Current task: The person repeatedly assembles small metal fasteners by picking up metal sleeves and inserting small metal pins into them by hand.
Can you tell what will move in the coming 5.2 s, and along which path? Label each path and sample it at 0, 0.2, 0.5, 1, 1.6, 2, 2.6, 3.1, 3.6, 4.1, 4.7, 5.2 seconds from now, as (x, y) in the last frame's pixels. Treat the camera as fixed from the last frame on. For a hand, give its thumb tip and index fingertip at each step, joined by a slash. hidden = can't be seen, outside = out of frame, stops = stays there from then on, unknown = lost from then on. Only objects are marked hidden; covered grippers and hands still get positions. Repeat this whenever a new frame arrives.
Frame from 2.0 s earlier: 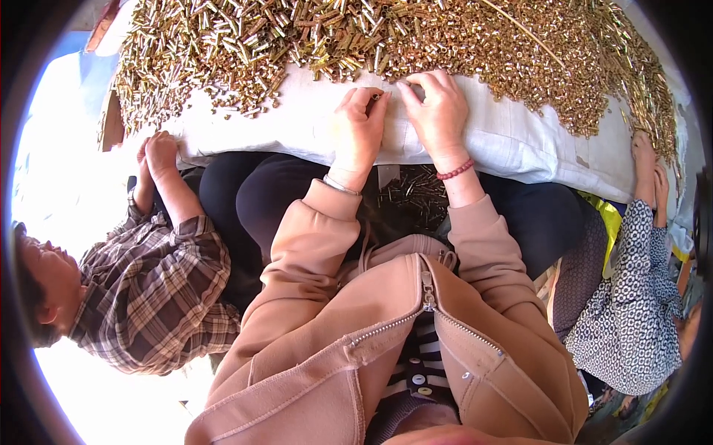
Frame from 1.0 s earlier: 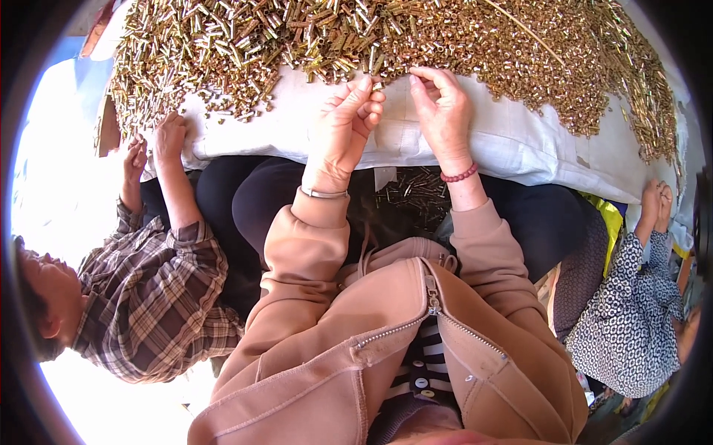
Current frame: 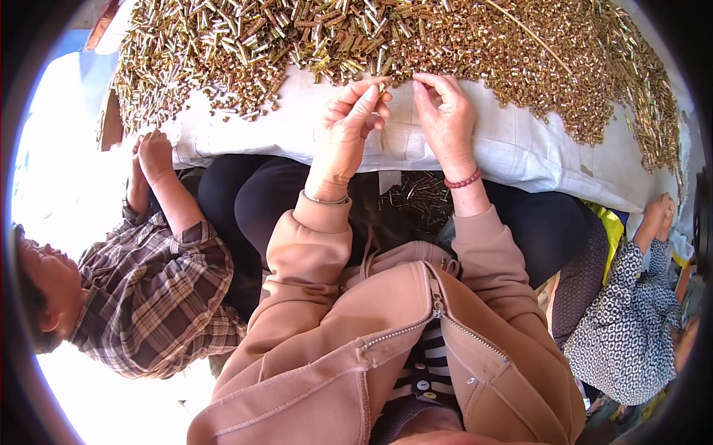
brass-coloured metal sleeve: hidden hidden hidden hidden hidden hidden hidden (373, 80) (384, 91) (395, 91) (381, 100) (373, 101)
left hand: (371, 91)/(384, 81) (373, 94)/(383, 83) (351, 91)/(345, 74) (374, 100)/(375, 89) (378, 104)/(375, 93) (375, 99)/(382, 92) (375, 46)/(367, 37) (373, 79)/(369, 74) (367, 87)/(372, 79) (378, 89)/(386, 88) (376, 92)/(374, 91) (386, 102)/(379, 99)

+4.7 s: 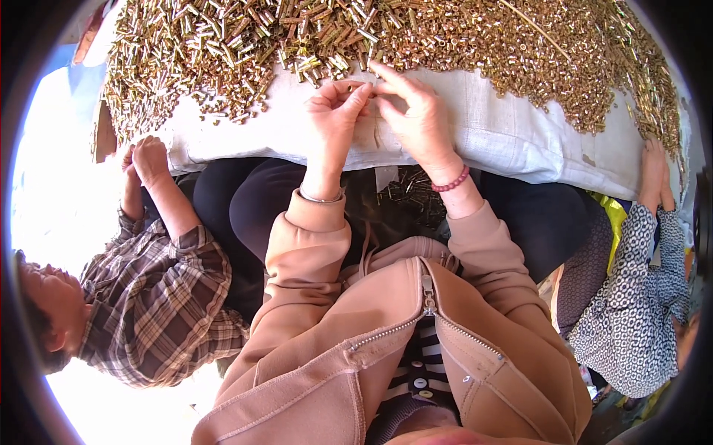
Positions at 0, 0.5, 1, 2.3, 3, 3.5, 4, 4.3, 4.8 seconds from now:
brass-coloured metal sleeve: (372, 95) (365, 96) (368, 97) (360, 81) (394, 85) (404, 92) (407, 93) stops
left hand: (366, 86)/(365, 86) (377, 96)/(370, 93) (378, 96)/(375, 92) (344, 80)/(351, 78) (378, 82)/(390, 81) (385, 88)/(398, 87) (387, 87)/(401, 88) (392, 91)/(406, 92) (390, 87)/(406, 91)
right hand: (382, 99)/(375, 65) (408, 79)/(404, 69) (398, 75)/(400, 69) (385, 94)/(385, 83) (416, 86)/(408, 72) (421, 91)/(415, 82) (422, 92)/(416, 81) (433, 88)/(416, 81) (431, 86)/(411, 79)

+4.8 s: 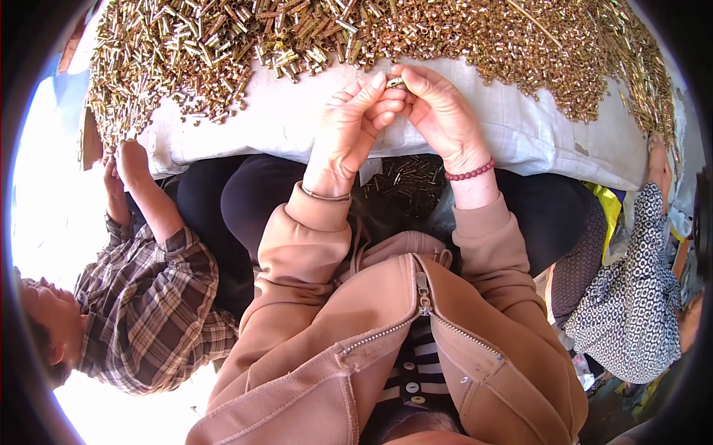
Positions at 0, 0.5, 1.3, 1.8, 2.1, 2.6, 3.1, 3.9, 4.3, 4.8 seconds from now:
brass-coloured metal sleeve: hidden hidden hidden (357, 76) (393, 156) hidden hidden hidden hidden hidden
brass-coloured metal sleeve: hidden hidden hidden hidden hidden (353, 55) (371, 75) (388, 75) (374, 80) (382, 85)
left hand: (372, 77)/(390, 80) (366, 75)/(384, 78) (358, 79)/(350, 67) (351, 82)/(356, 74) (394, 126)/(399, 118) (354, 61)/(345, 58) (352, 70)/(360, 63) (373, 76)/(379, 68) (384, 81)/(381, 76) (393, 87)/(390, 80)
right hand: (415, 74)/(394, 68) (404, 70)/(387, 64) (461, 54)/(445, 49) (395, 67)/(396, 55) (407, 70)/(406, 64) (407, 74)/(401, 63) (396, 74)/(391, 54) (402, 79)/(399, 45) (394, 90)/(385, 66) (404, 69)/(399, 56)

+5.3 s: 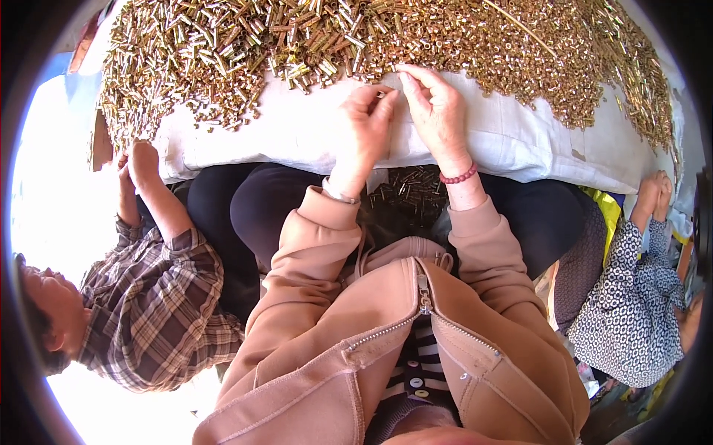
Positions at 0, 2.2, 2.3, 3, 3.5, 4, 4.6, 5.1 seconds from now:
brass-coloured metal sleeve: hidden (375, 95) (374, 94) (381, 90) (372, 93) (370, 92) (363, 85) (383, 92)
left hand: (394, 97)/(390, 93) (369, 90)/(373, 78) (364, 88)/(368, 78) (363, 88)/(371, 86) (383, 94)/(378, 91) (379, 96)/(376, 88) (352, 80)/(362, 79) (368, 90)/(379, 86)
right hand: (404, 78)/(400, 68) (398, 89)/(392, 79) (398, 89)/(394, 78) (396, 93)/(394, 59) (390, 96)/(380, 76) (377, 86)/(376, 78) (399, 73)/(389, 68) (399, 76)/(359, 73)

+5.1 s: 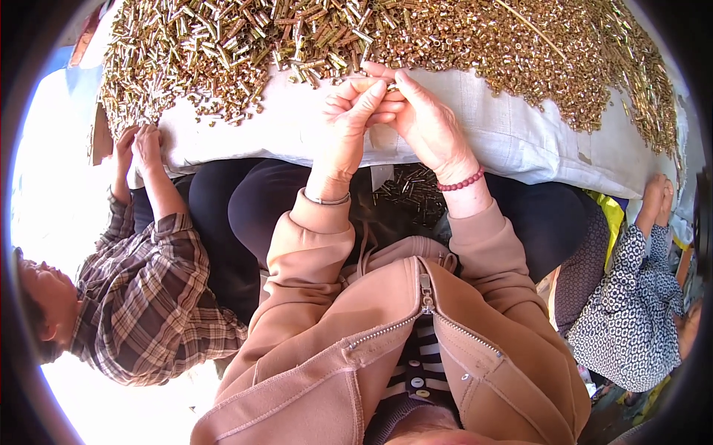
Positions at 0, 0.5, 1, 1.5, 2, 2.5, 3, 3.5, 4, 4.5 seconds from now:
brass-coloured metal sleeve: hidden hidden hidden hidden hidden (374, 78) (371, 82) (378, 85) (378, 93) (378, 93)
left hand: (376, 86)/(387, 82) (369, 89)/(382, 85) (360, 83)/(375, 79) (334, 71)/(331, 68) (336, 70)/(327, 66) (371, 88)/(368, 76) (354, 78)/(358, 73) (360, 78)/(368, 79) (373, 83)/(370, 86) (394, 94)/(385, 93)
right hand: (408, 71)/(366, 68) (401, 72)/(360, 69) (425, 61)/(397, 54) (382, 84)/(380, 73) (395, 86)/(391, 78) (407, 89)/(403, 81) (397, 85)/(392, 70) (394, 86)/(397, 45) (388, 99)/(384, 65) (403, 82)/(397, 66)

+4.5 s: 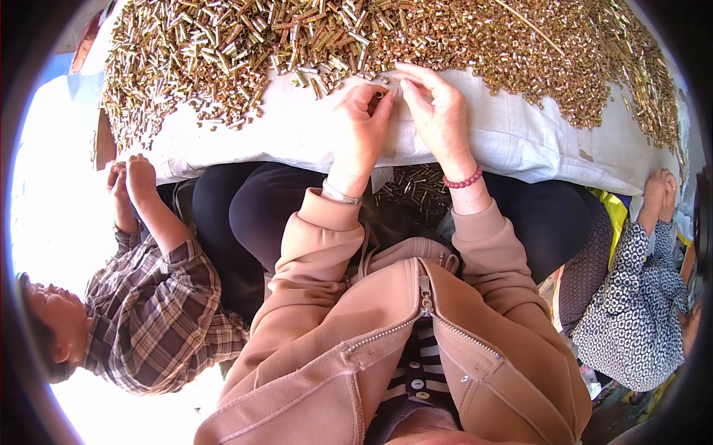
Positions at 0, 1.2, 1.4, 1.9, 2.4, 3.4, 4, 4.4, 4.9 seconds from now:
brass-coloured metal sleeve: (379, 96) (391, 96) (392, 97) (413, 152) hidden hidden hidden hidden hidden
brass-coloured metal sleeve: hidden hidden hidden hidden (308, 85) (373, 91) (379, 91) stops
left hand: (394, 96)/(385, 95) (376, 86)/(385, 89) (381, 89)/(387, 92) (393, 116)/(395, 113) (305, 88)/(295, 91) (355, 85)/(359, 79) (357, 87)/(368, 87) (362, 83)/(367, 86) (391, 94)/(385, 93)
right hand: (404, 84)/(397, 68) (397, 75)/(394, 67) (404, 77)/(399, 70) (427, 68)/(421, 60) (422, 60)/(412, 53) (403, 92)/(400, 80) (396, 90)/(394, 60) (390, 96)/(383, 61) (403, 87)/(396, 67)

